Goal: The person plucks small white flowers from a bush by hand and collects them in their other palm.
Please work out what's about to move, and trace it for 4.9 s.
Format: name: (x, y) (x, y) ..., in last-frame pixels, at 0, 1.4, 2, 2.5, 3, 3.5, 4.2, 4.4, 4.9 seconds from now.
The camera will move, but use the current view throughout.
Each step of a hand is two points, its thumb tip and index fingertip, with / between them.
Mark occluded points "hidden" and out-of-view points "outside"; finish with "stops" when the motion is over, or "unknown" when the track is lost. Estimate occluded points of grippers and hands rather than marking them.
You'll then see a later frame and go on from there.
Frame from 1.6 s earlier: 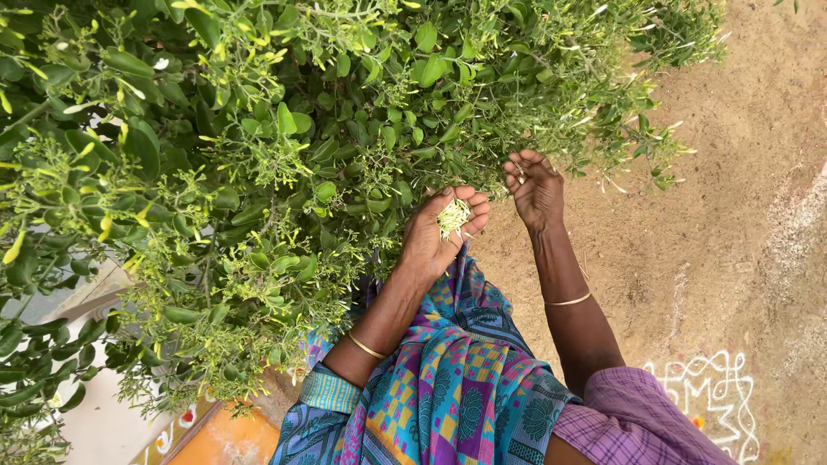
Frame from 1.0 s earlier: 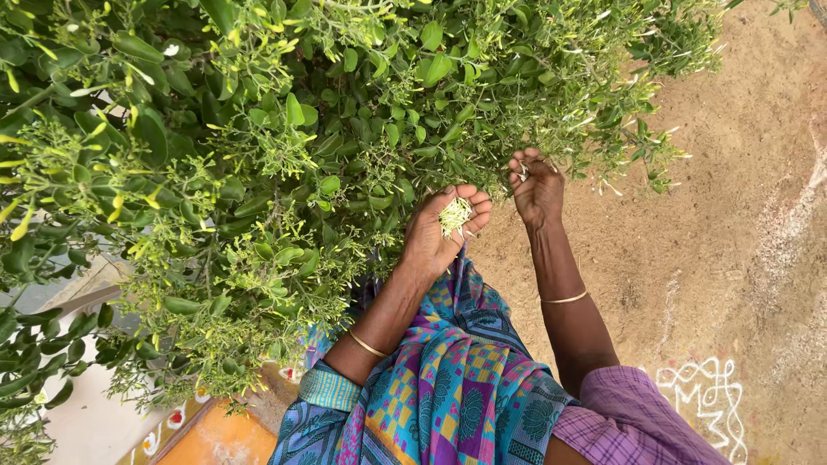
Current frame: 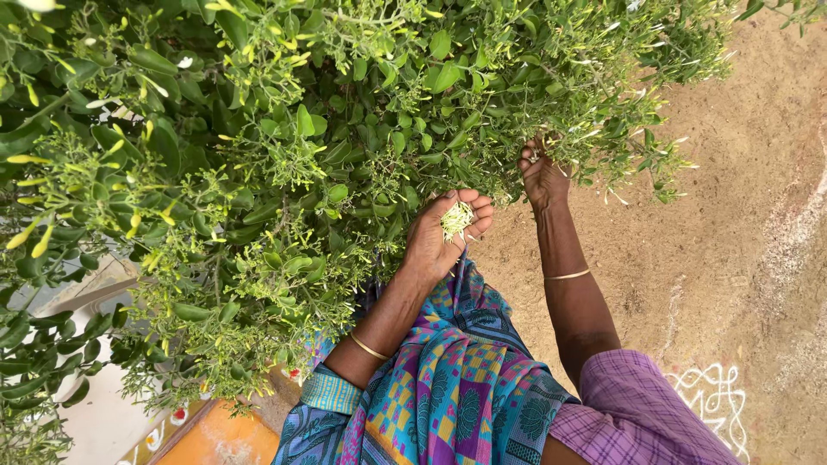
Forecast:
right hand: (548, 137)/(541, 135) (464, 225)/(450, 219) (482, 251)/(466, 228) (573, 162)/(588, 160) (562, 193)/(571, 196) (541, 148)/(567, 116) (476, 218)/(481, 200) (572, 160)/(581, 151) (582, 158)/(585, 153)

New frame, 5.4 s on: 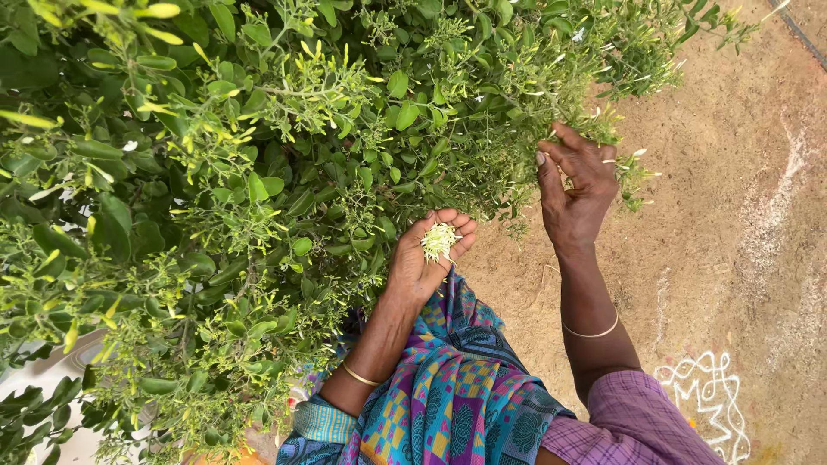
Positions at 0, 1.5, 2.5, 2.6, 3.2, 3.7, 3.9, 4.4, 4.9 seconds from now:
handful of white flower buds: (438, 240) (431, 232) (411, 236) (411, 235) (411, 235) (411, 232) (413, 230) (411, 235) (422, 198)
left hand: (430, 214)/(451, 216) (418, 200)/(430, 195) (393, 211)/(412, 205) (392, 210)/(412, 206) (391, 212)/(411, 206) (390, 209)/(413, 200) (393, 206)/(411, 199) (391, 212)/(412, 203) (401, 174)/(426, 165)
right hand: (540, 157)/(542, 143) (437, 246)/(422, 235) outside outside outside (398, 202)/(389, 199) (404, 229)/(390, 217) (281, 11)/outside outside

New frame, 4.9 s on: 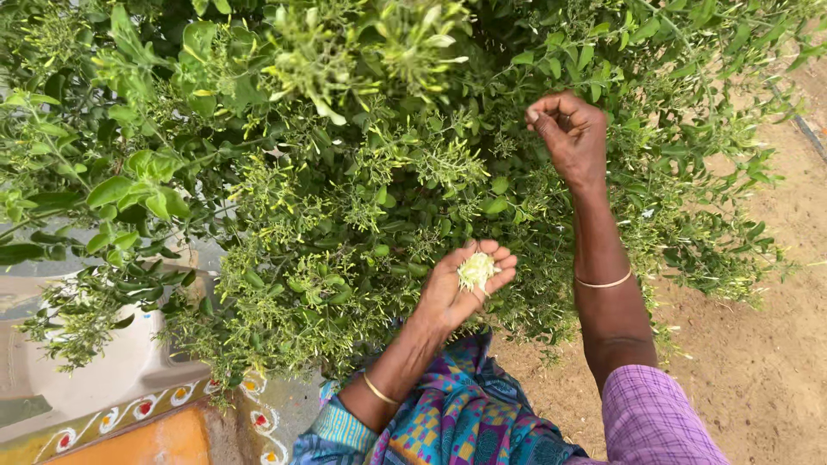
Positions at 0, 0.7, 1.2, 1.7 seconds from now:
handful of white flower buds: (476, 270) (456, 238) (493, 174) (508, 148)
left hand: (469, 245)/(491, 248) (444, 213)/(468, 212) (486, 149)/(508, 145) (508, 115)/(519, 116)
right hand: (535, 114)/(533, 112) (425, 94)/(426, 89) (545, 108)/(546, 103) (528, 126)/(528, 118)

